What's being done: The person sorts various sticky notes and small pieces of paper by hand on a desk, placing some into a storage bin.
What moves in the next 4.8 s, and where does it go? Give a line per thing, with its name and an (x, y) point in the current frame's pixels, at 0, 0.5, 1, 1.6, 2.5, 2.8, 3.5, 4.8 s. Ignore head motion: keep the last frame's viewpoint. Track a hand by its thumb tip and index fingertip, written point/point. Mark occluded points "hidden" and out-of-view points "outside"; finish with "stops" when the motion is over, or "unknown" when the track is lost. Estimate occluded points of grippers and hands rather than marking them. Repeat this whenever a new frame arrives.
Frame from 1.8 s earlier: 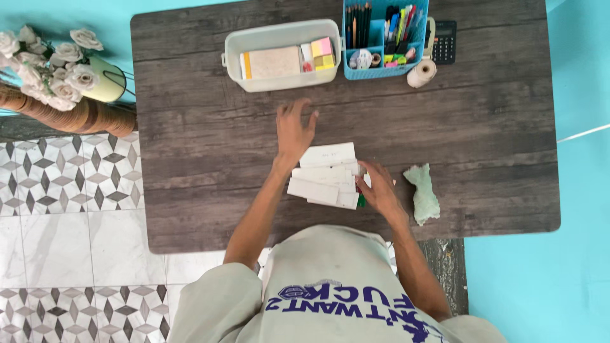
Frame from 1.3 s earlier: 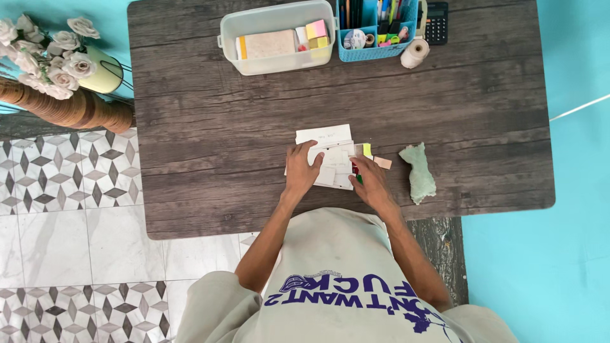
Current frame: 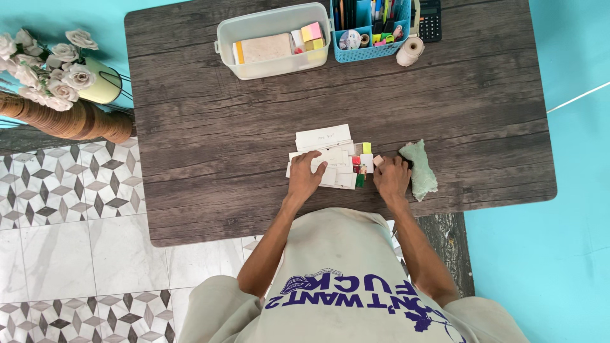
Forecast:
peach sticky note: (378, 161) (353, 136) (340, 136) (339, 138) (342, 136) (337, 132) (308, 56) (320, 61)
left hand: (325, 165)/(319, 154) (336, 146)/(332, 138) (333, 139)/(332, 132) (339, 142)/(334, 131) (340, 139)/(339, 130) (335, 136)/(333, 129) (299, 61)/(302, 55) (314, 65)/(305, 60)
right hand: (378, 171)/(384, 157) (354, 148)/(360, 131) (343, 146)/(346, 131) (344, 144)/(344, 133) (345, 135)/(345, 119) (345, 138)/(344, 132) (358, 146)/(357, 137) (361, 152)/(361, 144)

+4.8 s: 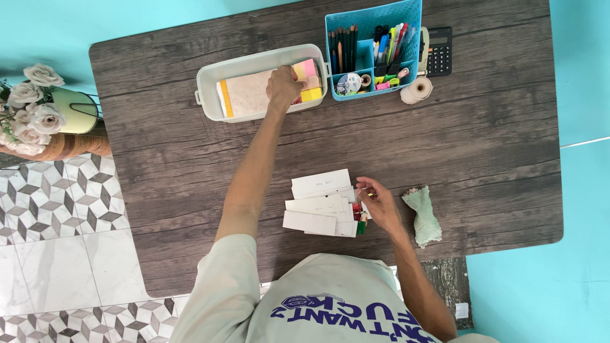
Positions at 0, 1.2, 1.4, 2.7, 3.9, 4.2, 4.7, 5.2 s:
yellow sticky note: hidden (365, 195) (365, 195) (366, 182) (379, 180) (358, 197) (334, 234) (328, 223)
left hand: (305, 85)/(294, 80) (313, 194)/(304, 178) (319, 203)/(311, 187) (325, 207)/(319, 191) (323, 206)/(318, 192) (333, 204)/(327, 189) (330, 209)/(329, 204) (321, 200)/(320, 197)
right hand: (358, 191)/(357, 180) (347, 216)/(350, 198) (352, 218)/(356, 199) (360, 180)/(368, 169) (382, 173)/(385, 166) (361, 186)/(365, 167) (340, 214)/(336, 196) (341, 211)/(342, 197)

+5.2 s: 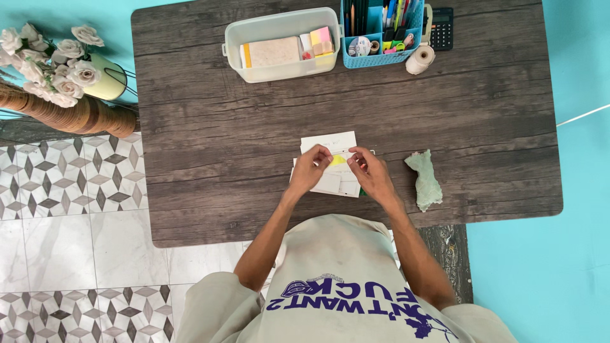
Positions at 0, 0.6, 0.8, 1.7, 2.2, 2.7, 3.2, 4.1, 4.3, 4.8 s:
yellow sticky note: (338, 159) (316, 47) (319, 55) (320, 63) stops
left hand: (330, 158)/(329, 156) (307, 46)/(308, 43) (313, 55)/(311, 55) (310, 65)/(303, 65) (304, 67)/(300, 63) (312, 81)/(306, 68) (316, 157)/(309, 144) (322, 170)/(318, 156) stops
right hand: (349, 162)/(350, 150) (362, 167)/(362, 157) (365, 166)/(365, 157) (366, 164)/(367, 155) (368, 166)/(370, 156) (371, 161)/(373, 148) (363, 176)/(366, 162) (369, 187)/(377, 162) (369, 186)/(375, 165) (375, 177)/(379, 164)

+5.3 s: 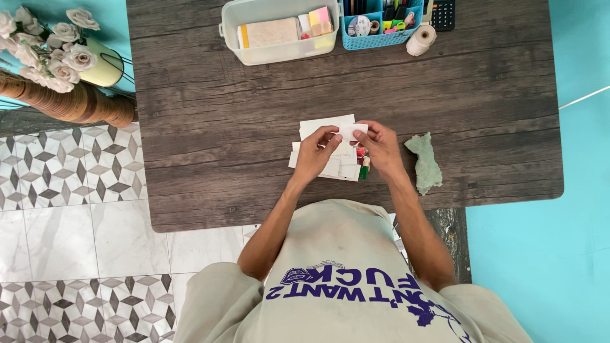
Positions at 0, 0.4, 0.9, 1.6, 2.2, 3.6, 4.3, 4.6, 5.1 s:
small white paper slip: (353, 131) (346, 131) (344, 131) (341, 132) (338, 139) (327, 103) (314, 36) stops
left hand: (339, 139)/(338, 131) (335, 137)/(334, 134) (335, 139)/(331, 123) (332, 137)/(331, 133) (330, 133)/(324, 124) (318, 103)/(317, 94) (305, 34)/(300, 32) stops
right hand: (355, 132)/(354, 125) (353, 134)/(353, 127) (354, 133)/(356, 122) (352, 140)/(352, 134) (345, 145)/(350, 131) (352, 134)/(353, 119) (360, 138)/(361, 127) stops

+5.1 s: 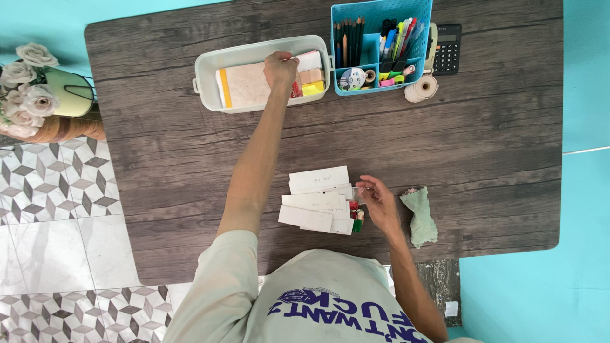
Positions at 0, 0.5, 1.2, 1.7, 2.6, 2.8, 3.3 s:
left hand: (296, 60)/(291, 58) (294, 89)/(291, 80) (299, 195)/(293, 186) (300, 190)/(293, 177) (301, 177)/(288, 160) (302, 178)/(289, 161) (293, 179)/(287, 164)
right hand: (361, 191)/(361, 178) (361, 193)/(361, 179) (353, 215)/(356, 199) (349, 203)/(353, 186) (341, 170)/(351, 156) (341, 170)/(353, 153) (354, 177)/(354, 162)

